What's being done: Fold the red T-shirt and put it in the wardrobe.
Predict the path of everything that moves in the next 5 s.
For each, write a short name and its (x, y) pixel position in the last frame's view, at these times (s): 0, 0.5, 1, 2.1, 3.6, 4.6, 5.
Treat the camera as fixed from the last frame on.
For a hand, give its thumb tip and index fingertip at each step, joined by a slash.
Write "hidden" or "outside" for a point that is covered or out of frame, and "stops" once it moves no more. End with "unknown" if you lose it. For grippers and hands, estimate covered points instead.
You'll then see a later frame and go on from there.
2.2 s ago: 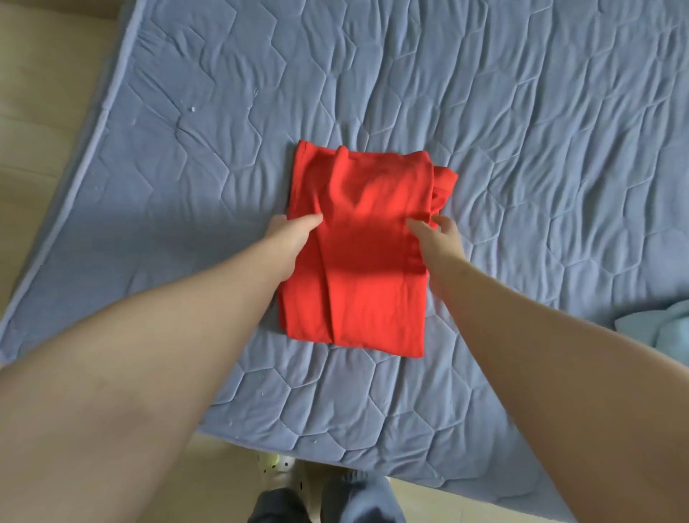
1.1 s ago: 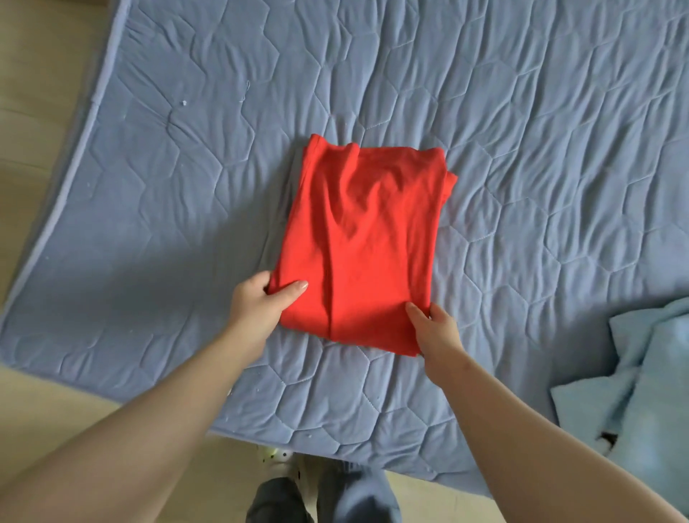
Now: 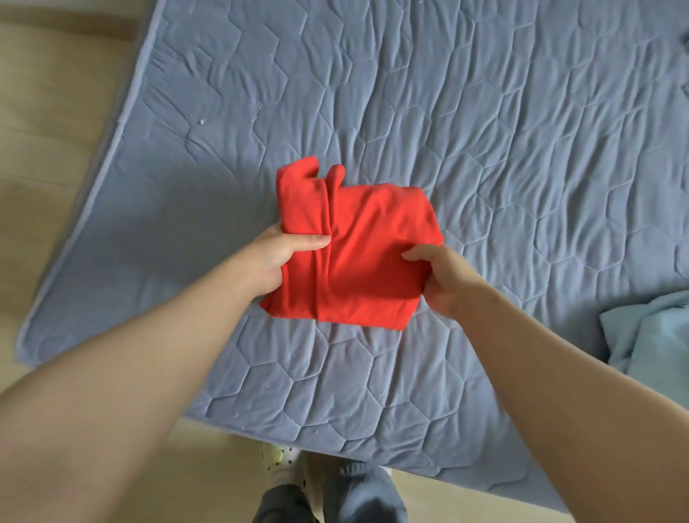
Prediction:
red T-shirt: (355, 250) (366, 257) (376, 316) (375, 315) hidden hidden hidden
left hand: (328, 244)/(331, 228) (327, 272)/(322, 254) (328, 288)/(327, 282) (360, 309)/(350, 273) unknown
right hand: (399, 258)/(400, 241) (416, 281)/(421, 266) (427, 315)/(426, 318) (386, 314)/(415, 285) unknown

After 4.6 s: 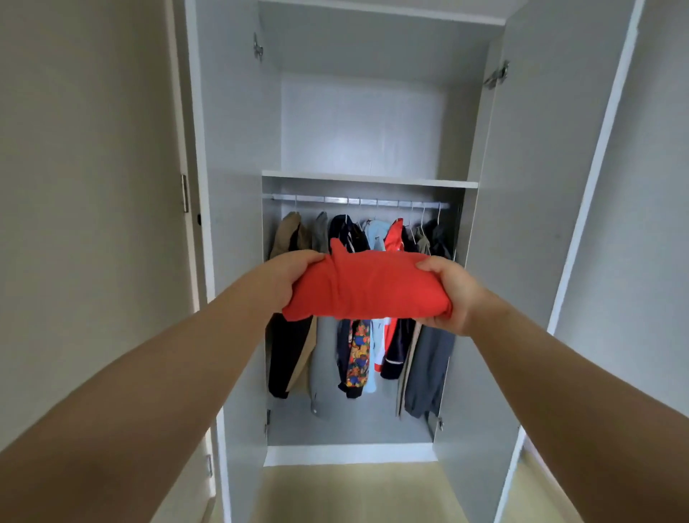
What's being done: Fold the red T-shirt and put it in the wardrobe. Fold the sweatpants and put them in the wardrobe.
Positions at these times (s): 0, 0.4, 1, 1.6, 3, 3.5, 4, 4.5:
red T-shirt: (368, 285) (356, 199) (333, 143) (293, 162) (295, 161) hidden hidden hidden
left hand: (329, 256)/(330, 274) (331, 187)/(330, 197) (303, 145)/(310, 145) (279, 153)/(268, 150) (326, 166)/(328, 160) (400, 242)/(403, 237) (550, 412)/(560, 406) outside
right hand: (411, 268)/(408, 271) (384, 189)/(383, 192) (353, 136)/(353, 134) (335, 163)/(336, 163) (345, 166)/(343, 165) (414, 252)/(412, 248) (560, 440)/(554, 433) outside

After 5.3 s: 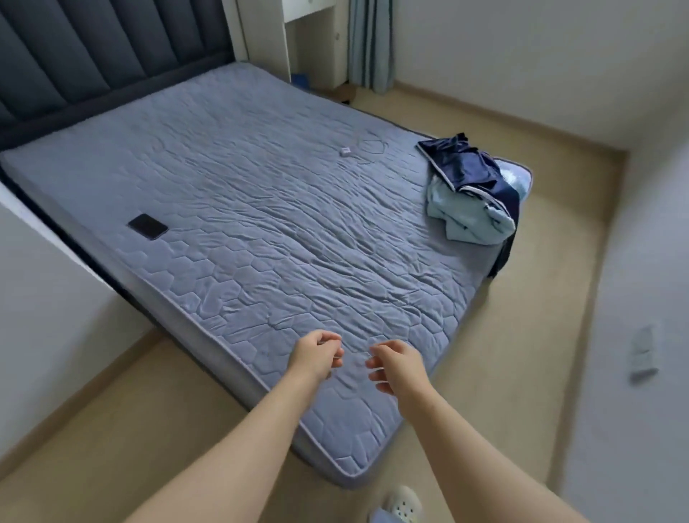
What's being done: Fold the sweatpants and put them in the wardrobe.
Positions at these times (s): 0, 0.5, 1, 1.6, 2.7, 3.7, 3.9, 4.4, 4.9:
navy sweatpants with white stripes: (461, 165) (461, 165) (461, 165) (461, 165) (498, 150) (508, 134) (476, 150) (463, 119) (475, 136)
left hand: (335, 341)/(342, 340) (475, 233)/(483, 231) (494, 169)/(501, 168) (484, 168)/(488, 165) (504, 161)/(508, 154) (495, 101)/(510, 98) (483, 101)/(473, 100) (476, 63)/(484, 55) (481, 79)/(484, 77)
right hand: (373, 350)/(368, 353) (514, 257)/(513, 254) (540, 188)/(539, 186) (509, 169)/(506, 169) (531, 149)/(519, 148) (508, 105)/(504, 98) (507, 114)/(501, 118) (510, 79)/(503, 72) (511, 30)/(528, 14)

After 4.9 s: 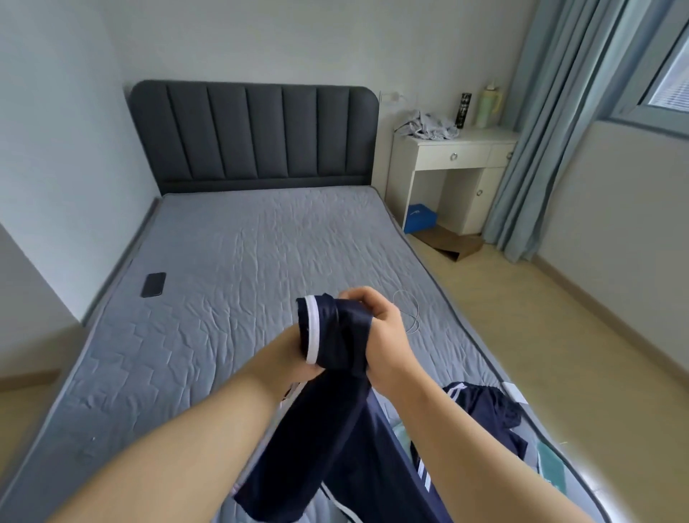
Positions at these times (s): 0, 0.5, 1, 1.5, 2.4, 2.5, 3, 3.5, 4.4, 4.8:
navy sweatpants with white stripes: (334, 415) (329, 357) (339, 351) (330, 402) (317, 429) (317, 434) (316, 436) (336, 357) (329, 263) (343, 209)
left hand: (336, 347)/(340, 346) (327, 275)/(339, 275) (331, 246)/(344, 300) (331, 270)/(339, 255) (298, 456)/(303, 447) (295, 457)/(300, 448) (282, 415)/(286, 404) (320, 280)/(335, 256) (351, 98)/(346, 66) outside
right hand: (337, 314)/(332, 311) (363, 330)/(358, 317) (373, 244)/(365, 238) (353, 309)/(341, 304) (340, 473)/(342, 466) (335, 459)/(352, 458) (332, 412)/(335, 407) (341, 266)/(331, 254) (350, 98)/(349, 82) outside

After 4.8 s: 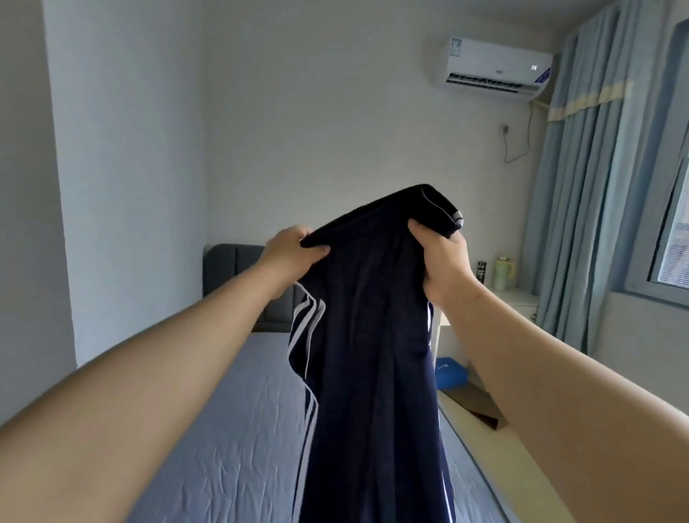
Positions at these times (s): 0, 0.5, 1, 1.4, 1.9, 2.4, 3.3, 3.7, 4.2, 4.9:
navy sweatpants with white stripes: (371, 377) (331, 362) (335, 417) (348, 434) (324, 440) (309, 397) (304, 359) (295, 321) (319, 299) (284, 339)
left hand: (329, 243)/(322, 244) (282, 240)/(278, 239) (286, 300)/(279, 313) (326, 296)/(319, 308) (358, 289)/(339, 278) (292, 260)/(296, 247) (255, 217)/(247, 230) (244, 136)/(245, 139) (226, 66)/(230, 73) (238, 172)/(236, 183)
right hand: (405, 220)/(409, 211) (398, 239)/(401, 233) (403, 283)/(400, 302) (361, 289)/(373, 291) (372, 253)/(330, 282) (347, 301)/(365, 294) (363, 235)/(366, 250) (365, 165)/(354, 150) (371, 113)/(365, 87) (342, 199)/(336, 187)

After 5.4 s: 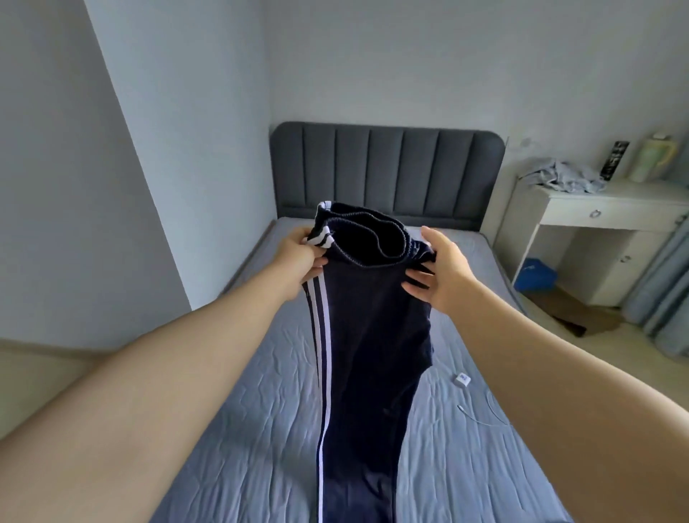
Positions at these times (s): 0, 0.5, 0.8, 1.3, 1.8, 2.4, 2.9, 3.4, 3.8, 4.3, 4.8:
navy sweatpants with white stripes: (368, 372) (353, 464) (361, 495) outside outside outside outside outside outside outside outside
left hand: (320, 248)/(326, 234) (313, 408)/(320, 406) (330, 522)/(329, 522) outside outside outside (333, 504)/(321, 503) (358, 508)/(354, 503) (337, 498)/(332, 484) (334, 476)/(338, 473) outside
right hand: (414, 233)/(413, 246) (395, 437)/(397, 427) outside outside outside outside (381, 508)/(392, 505) (381, 507)/(386, 503) (379, 511)/(379, 502) (383, 478)/(376, 477) outside

